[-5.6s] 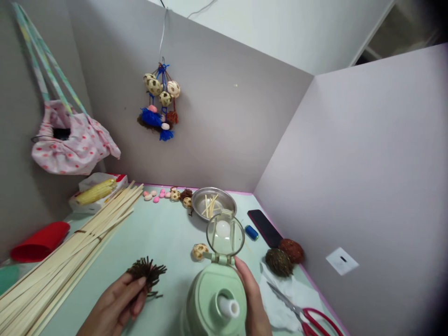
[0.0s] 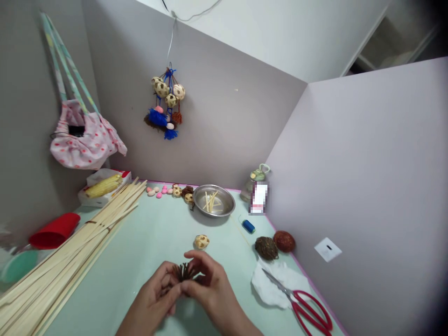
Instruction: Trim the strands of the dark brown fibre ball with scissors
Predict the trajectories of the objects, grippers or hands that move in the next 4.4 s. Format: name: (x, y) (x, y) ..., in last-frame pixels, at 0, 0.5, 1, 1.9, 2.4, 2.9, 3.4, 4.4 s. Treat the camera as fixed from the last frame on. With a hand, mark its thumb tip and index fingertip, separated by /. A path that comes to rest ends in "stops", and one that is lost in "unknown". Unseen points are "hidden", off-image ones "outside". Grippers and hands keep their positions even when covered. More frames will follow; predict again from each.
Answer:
dark brown fibre pom-pom: (187, 275) (182, 287) (177, 294) (176, 293) (174, 293) (172, 298) (173, 296) (178, 301)
right hand: (176, 290)/(185, 258) (188, 275)/(189, 266) (183, 277)/(190, 276) (188, 271)/(192, 294) (184, 282)/(186, 282) (184, 293)/(187, 275) (178, 294)/(186, 275) (187, 277)/(185, 273)

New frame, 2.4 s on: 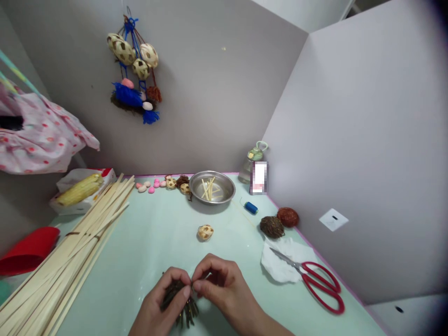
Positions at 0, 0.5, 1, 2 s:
dark brown fibre pom-pom: (182, 301) (181, 305) (182, 303) (188, 307)
right hand: (191, 286)/(195, 285) (194, 297)/(194, 277) (187, 300)/(193, 276) (194, 280)/(192, 274)

